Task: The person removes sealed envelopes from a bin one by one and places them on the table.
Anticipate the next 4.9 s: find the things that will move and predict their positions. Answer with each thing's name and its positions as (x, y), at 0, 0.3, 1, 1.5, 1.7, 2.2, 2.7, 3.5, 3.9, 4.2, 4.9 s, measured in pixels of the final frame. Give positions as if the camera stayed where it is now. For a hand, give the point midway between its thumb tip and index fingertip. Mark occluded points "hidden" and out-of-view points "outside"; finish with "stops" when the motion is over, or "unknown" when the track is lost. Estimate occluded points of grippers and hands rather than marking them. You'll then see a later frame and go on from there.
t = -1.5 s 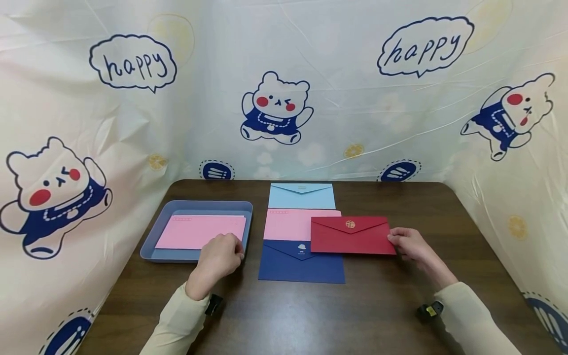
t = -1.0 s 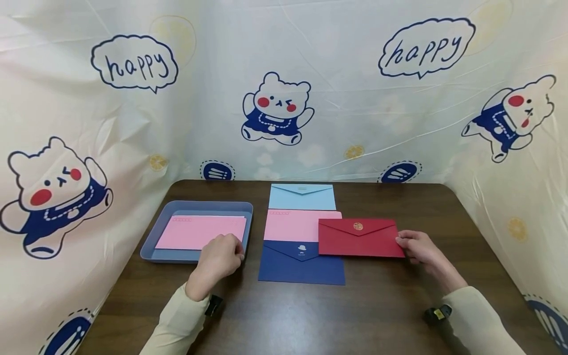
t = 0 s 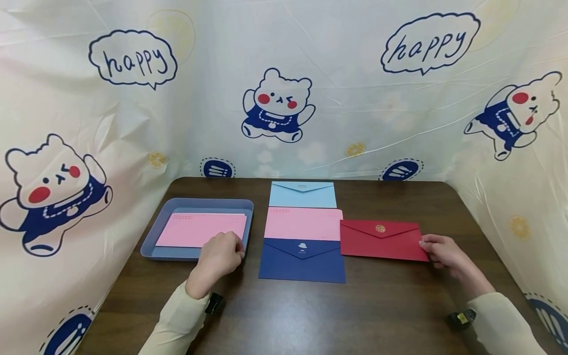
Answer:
red envelope: (382, 241) (385, 241) (387, 241) (387, 242) (388, 242) (387, 242) (385, 241) (387, 240) (387, 237) (387, 235) (383, 226)
right hand: (411, 245) (414, 245) (418, 247) (416, 248) (418, 248) (421, 246) (396, 248) (375, 262) (376, 259) (375, 259) (374, 249)

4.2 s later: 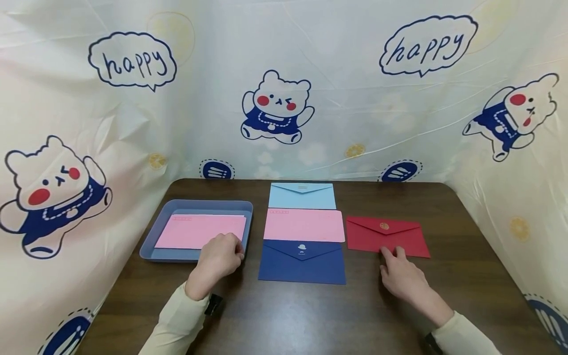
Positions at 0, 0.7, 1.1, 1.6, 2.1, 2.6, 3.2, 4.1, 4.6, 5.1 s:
red envelope: (386, 236) (383, 227) (381, 221) (379, 215) (377, 210) (375, 205) (372, 200) stops
right hand: (374, 260) (374, 250) (373, 243) (372, 236) (369, 229) (367, 225) (364, 220) stops

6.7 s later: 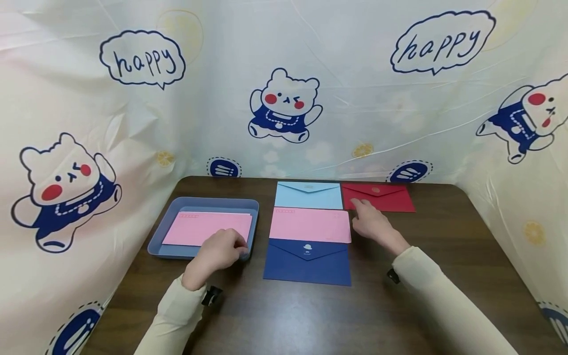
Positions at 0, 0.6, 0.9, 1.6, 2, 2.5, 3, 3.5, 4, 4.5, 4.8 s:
left hand: (238, 252) (210, 233) (198, 225) (176, 215) (172, 217) (167, 218) (170, 222) stops
right hand: (346, 209) (320, 208) (305, 206) (269, 201) (248, 212) (236, 219) (226, 228) (224, 230) (226, 229) (228, 223) (229, 223)

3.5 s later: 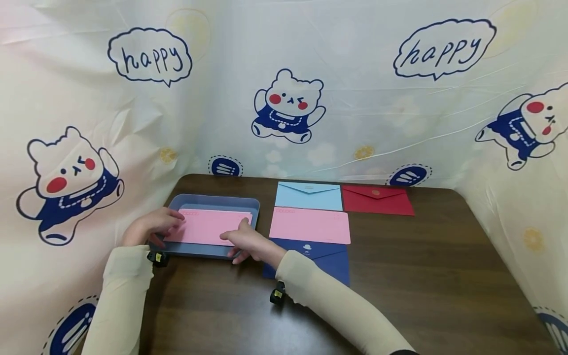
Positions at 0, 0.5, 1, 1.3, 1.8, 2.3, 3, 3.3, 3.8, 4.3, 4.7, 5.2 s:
pink envelope: (209, 227) (210, 227) (208, 224) (208, 225) (210, 225) (212, 222) (213, 223) (215, 220) (217, 218) (219, 219) (224, 219) (228, 219)
left hand: (172, 221) (174, 222) (173, 222) (173, 222) (172, 221) (173, 219) (174, 220) (174, 221) (173, 219) (174, 219) (182, 218) (211, 231)
right hand: (225, 228) (227, 227) (229, 221) (230, 222) (231, 223) (236, 221) (236, 223) (239, 222) (242, 222) (244, 223) (248, 223) (252, 224)

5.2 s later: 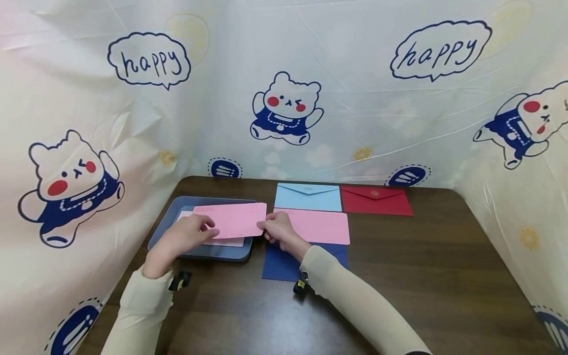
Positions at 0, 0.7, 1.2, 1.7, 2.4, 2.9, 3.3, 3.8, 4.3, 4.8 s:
pink envelope: (226, 221) (228, 221) (230, 221) (233, 222) (241, 224) (246, 224) (249, 226) (253, 226) (259, 227) (263, 228)
left hand: (208, 233) (236, 254) stops
right hand: (250, 226) (253, 226) (255, 227) (258, 227) (267, 231) (272, 232) (276, 233) (282, 234) (289, 234) (294, 235)

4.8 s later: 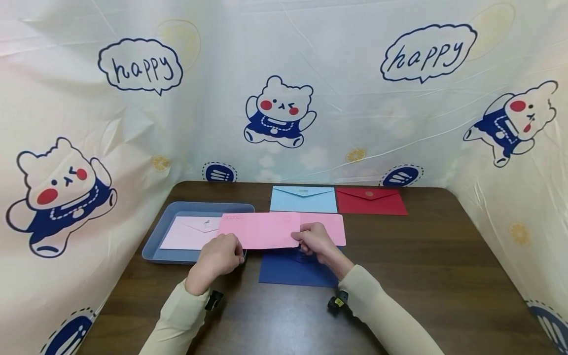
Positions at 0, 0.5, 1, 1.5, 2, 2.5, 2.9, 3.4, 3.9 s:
pink envelope: (258, 231) (264, 231) (268, 231) (273, 231) (278, 231) (283, 231) (287, 232) (291, 232) (295, 232)
right hand: (290, 237) (295, 239) (299, 240) (304, 240) (308, 240) (314, 240) (319, 241) (322, 241) (327, 242)

